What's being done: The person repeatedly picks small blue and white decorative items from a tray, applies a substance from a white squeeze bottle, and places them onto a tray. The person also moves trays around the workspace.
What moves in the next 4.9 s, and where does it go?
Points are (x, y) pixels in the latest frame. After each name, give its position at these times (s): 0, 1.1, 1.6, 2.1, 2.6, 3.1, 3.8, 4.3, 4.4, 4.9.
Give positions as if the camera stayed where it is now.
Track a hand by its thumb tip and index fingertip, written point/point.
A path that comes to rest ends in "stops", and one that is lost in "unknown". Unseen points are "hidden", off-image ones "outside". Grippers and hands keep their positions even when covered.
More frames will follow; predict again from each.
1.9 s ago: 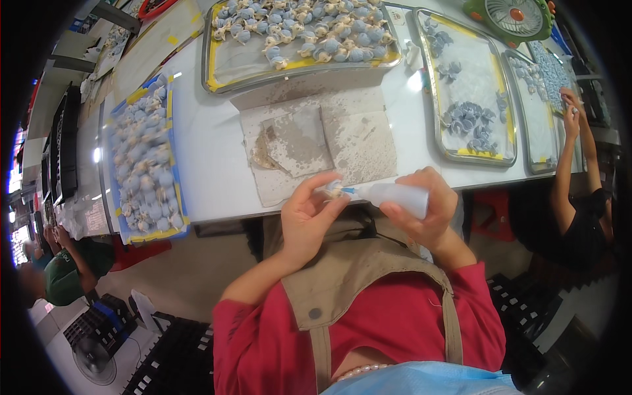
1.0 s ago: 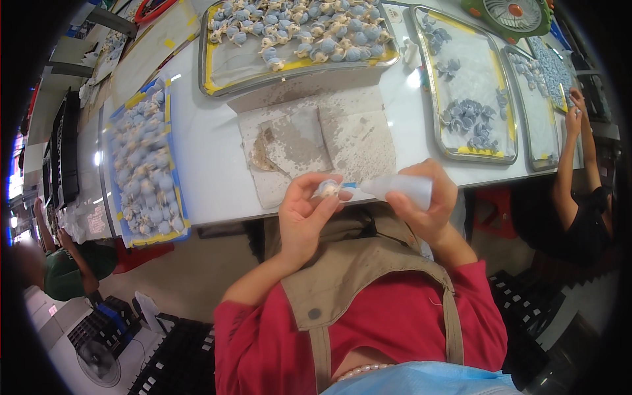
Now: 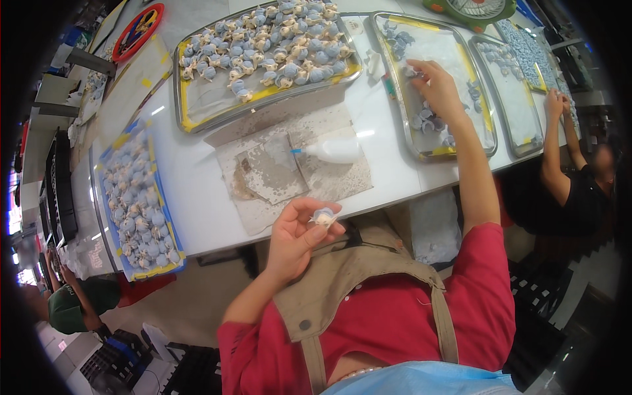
small blue and cream figurine: (323, 218) (320, 208) (319, 212) (318, 215) (330, 225) (334, 233) (201, 170) hidden hidden hidden
small blue and cream figurine: hidden hidden hidden hidden hidden hidden hidden hidden (211, 73) (231, 100)
small blue plastic cap piece: (412, 71) (328, 211) (322, 212) (321, 215) (331, 225) (335, 234) (202, 170) hidden hidden hidden
left hand: (323, 229)/(319, 202) (317, 215)/(322, 192) (326, 223)/(321, 196) (324, 225)/(320, 202) (331, 236)/(332, 211) (335, 242)/(340, 222) (206, 181)/(190, 165) (173, 92)/(171, 86) (206, 78)/(206, 67) (240, 104)/(235, 94)
right hand: (417, 79)/(414, 63) (335, 221)/(335, 204) (337, 221)/(334, 208) (339, 219)/(337, 212) (337, 233)/(318, 203) (339, 241)/(326, 217) (340, 182)/(332, 166) (362, 157)/(359, 148) (359, 156)/(356, 147) (362, 142)/(365, 127)

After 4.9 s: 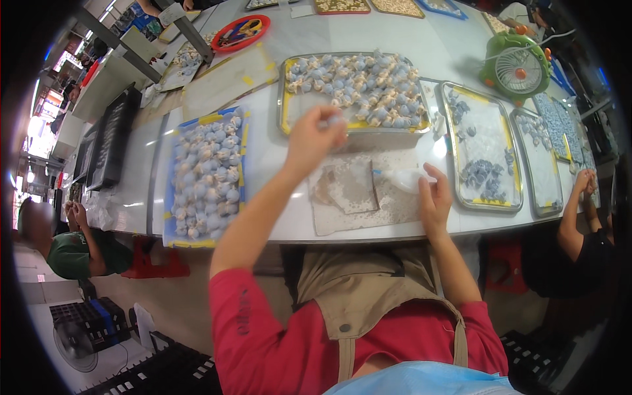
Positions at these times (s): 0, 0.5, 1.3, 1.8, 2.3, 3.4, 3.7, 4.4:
white squeeze bottle with blue nozzle: (406, 180) (415, 193) (425, 224) (428, 223) (428, 223) (403, 177) stops
small blue and cream figurine: (334, 121) (371, 224) (374, 228) (373, 225) (371, 226) (372, 237) (387, 233) (386, 228)
small blue plastic cap piece: hidden hidden hidden hidden hidden (469, 133) (422, 192) (390, 228)
left hand: (342, 127)/(337, 118) (373, 229)/(371, 213) (379, 237)/(375, 215) (378, 233)/(374, 216) (374, 233)/(371, 217) (371, 245)/(375, 227) (388, 244)/(390, 222) (389, 240)/(390, 216)
right hand: (422, 182)/(426, 171) (413, 204)/(419, 192) (415, 231)/(431, 218) (419, 230)/(433, 219) (420, 226)/(433, 216) (468, 128)/(478, 124) (425, 201)/(420, 175) (399, 239)/(402, 226)

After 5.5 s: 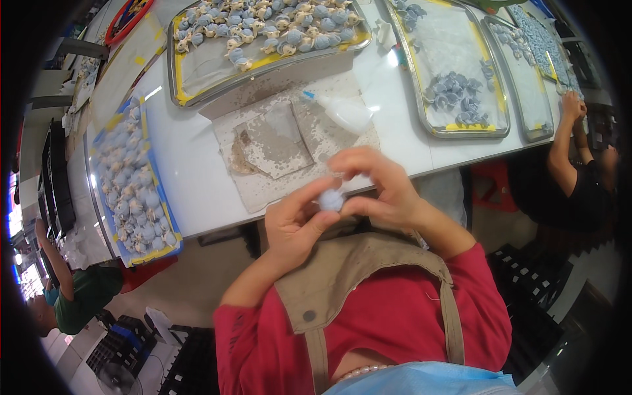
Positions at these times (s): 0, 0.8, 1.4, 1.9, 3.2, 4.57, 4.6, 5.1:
white squeeze bottle with blue nozzle: (346, 113) (346, 113) (346, 113) (346, 113) (393, 187) (382, 182) (383, 181) (336, 129)
small blue and cream figurine: (331, 200) (335, 217) (130, 147) hidden hidden hidden hidden hidden
small blue and cream figurine: hidden hidden hidden (186, 39) (314, 186) (313, 186) (312, 185) (317, 204)
small blue plastic cap piece: (332, 200) (336, 218) (130, 147) hidden hidden hidden hidden hidden
left hand: (333, 214)/(329, 184) (339, 228)/(342, 205) (137, 147)/(126, 137) (182, 49)/(175, 41) (324, 198)/(314, 170) (316, 195)/(311, 172) (315, 195)/(310, 171) (306, 214)/(316, 184)
right hand: (345, 210)/(335, 170) (343, 230)/(323, 200) (360, 143)/(354, 128) (379, 130)/(374, 121) (383, 194)/(401, 170) (372, 185)/(390, 168) (373, 182)/(391, 166) (349, 124)/(353, 115)

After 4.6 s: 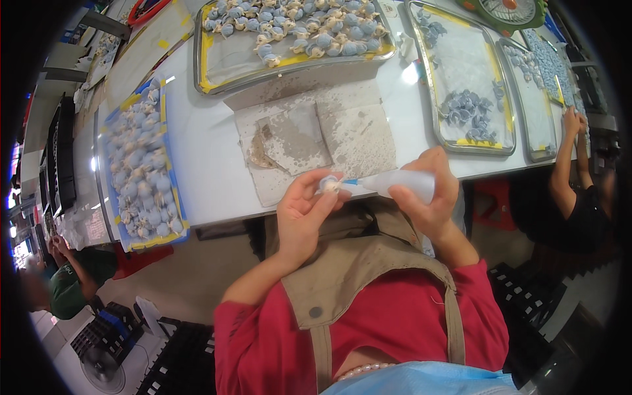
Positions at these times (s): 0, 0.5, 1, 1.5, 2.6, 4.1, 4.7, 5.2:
white squeeze bottle with blue nozzle: (401, 185) (358, 134) (357, 125) stops
small blue and cream figurine: (330, 185) (335, 202) (351, 198) (346, 187) (344, 193) (345, 205) (347, 205) (286, 174)
small blue plastic cap piece: hidden hidden (446, 116) (410, 154) (347, 193) (346, 205) (348, 207) (287, 174)
left hand: (332, 194)/(328, 171) (324, 211)/(334, 183) (346, 208)/(351, 182) (352, 204)/(346, 169) (347, 204)/(348, 184) (354, 221)/(351, 190) (355, 219)/(353, 194) (289, 181)/(280, 158)
right hand: (390, 186)/(408, 172) (369, 129)/(373, 122) (453, 119)/(447, 104) (416, 159)/(414, 142) (364, 203)/(362, 191) (358, 215)/(338, 180) (359, 211)/(341, 184) (357, 181)/(343, 160)

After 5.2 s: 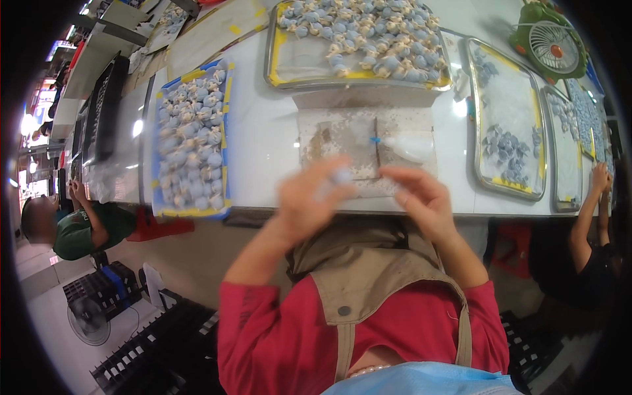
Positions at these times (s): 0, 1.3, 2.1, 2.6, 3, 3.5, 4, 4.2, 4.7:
white squeeze bottle with blue nozzle: (409, 147) (408, 151) (443, 217) (438, 215) (442, 212) (444, 209) (411, 152) (414, 142) (414, 142)
small blue and cream figurine: hidden (347, 147) (379, 200) (378, 200) (379, 200) (376, 196) (376, 218) (383, 212) (388, 200)
left hand: (341, 184)/(338, 161) (341, 149)/(346, 132) (385, 212)/(382, 187) (385, 212)/(382, 188) (383, 210)/(381, 189) (378, 206)/(375, 186) (364, 225)/(377, 198) (376, 219)/(384, 195) (386, 206)/(390, 186)
right hand: (403, 197)/(393, 175) (414, 164)/(424, 143) (429, 220)/(452, 205) (424, 217)/(447, 205) (428, 214)/(449, 204) (432, 208)/(450, 198) (433, 148)/(435, 145) (484, 119)/(483, 110) (465, 129)/(467, 116)

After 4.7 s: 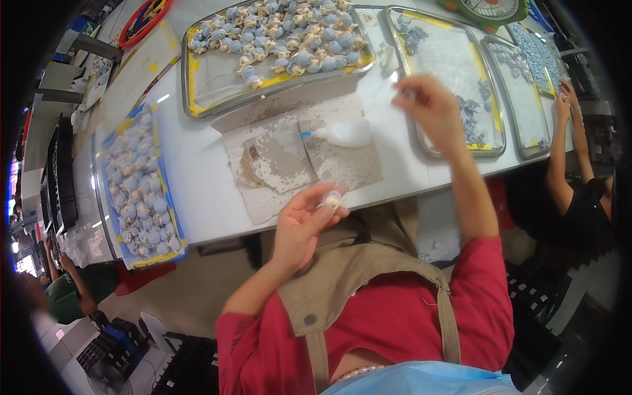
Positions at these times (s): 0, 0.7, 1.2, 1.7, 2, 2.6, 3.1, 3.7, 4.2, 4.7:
small blue and cream figurine: (332, 200) (328, 202) (330, 207) (329, 207) (336, 214) (335, 219) (335, 220) (302, 199) hidden hidden
small blue plastic cap piece: (406, 95) (331, 201) (332, 207) (331, 206) (337, 214) (335, 219) (335, 220) (303, 198) hidden hidden
left hand: (330, 208)/(331, 185) (331, 213)/(328, 184) (336, 218)/(330, 192) (331, 217)/(328, 191) (335, 228)/(320, 184) (334, 232)/(292, 170) (333, 236)/(306, 178) (299, 205)/(282, 178) (141, 124)/(140, 131) (238, 70)/(244, 52)
right hand: (401, 104)/(400, 90) (346, 212)/(343, 201) (352, 213)/(350, 206) (344, 212)/(346, 203) (344, 228)/(329, 183) (342, 233)/(324, 199) (343, 233)/(325, 203) (351, 177)/(336, 170) (372, 158)/(368, 150) (369, 156)/(365, 147)

